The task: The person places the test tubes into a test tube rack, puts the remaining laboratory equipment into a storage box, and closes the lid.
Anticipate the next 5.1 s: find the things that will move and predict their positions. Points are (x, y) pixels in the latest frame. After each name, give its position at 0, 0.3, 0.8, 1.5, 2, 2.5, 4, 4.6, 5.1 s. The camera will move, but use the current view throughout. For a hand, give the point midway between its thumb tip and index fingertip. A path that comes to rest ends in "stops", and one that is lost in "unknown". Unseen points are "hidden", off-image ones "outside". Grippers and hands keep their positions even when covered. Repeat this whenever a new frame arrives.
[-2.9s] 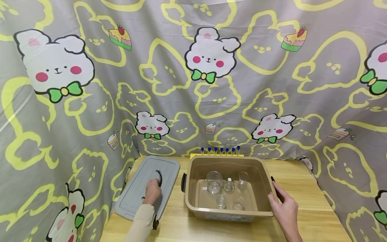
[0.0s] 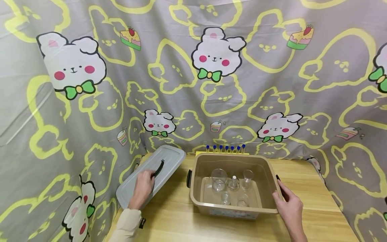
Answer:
gray plastic lid with black handle: (151, 175) (156, 173) (168, 171) (186, 170) (202, 173) (215, 174) (234, 179) stops
left hand: (154, 177) (159, 173) (169, 173) (187, 175) (202, 179) (215, 181) (235, 186) (233, 189) (206, 172)
right hand: (279, 187) (279, 187) (279, 187) (279, 187) (279, 187) (279, 187) (289, 183) (284, 183) (283, 184)

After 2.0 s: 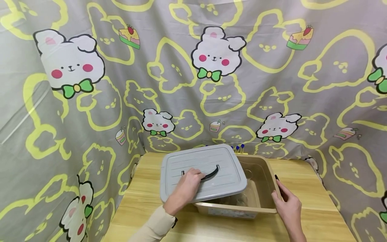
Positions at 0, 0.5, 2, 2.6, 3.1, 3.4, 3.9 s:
gray plastic lid with black handle: (201, 173) (214, 174) (233, 179) stops
left hand: (202, 179) (214, 181) (234, 186) (232, 189) (205, 172) (191, 168) (190, 175)
right hand: (278, 187) (278, 187) (287, 182) (283, 183) (282, 183) (280, 184) (278, 185)

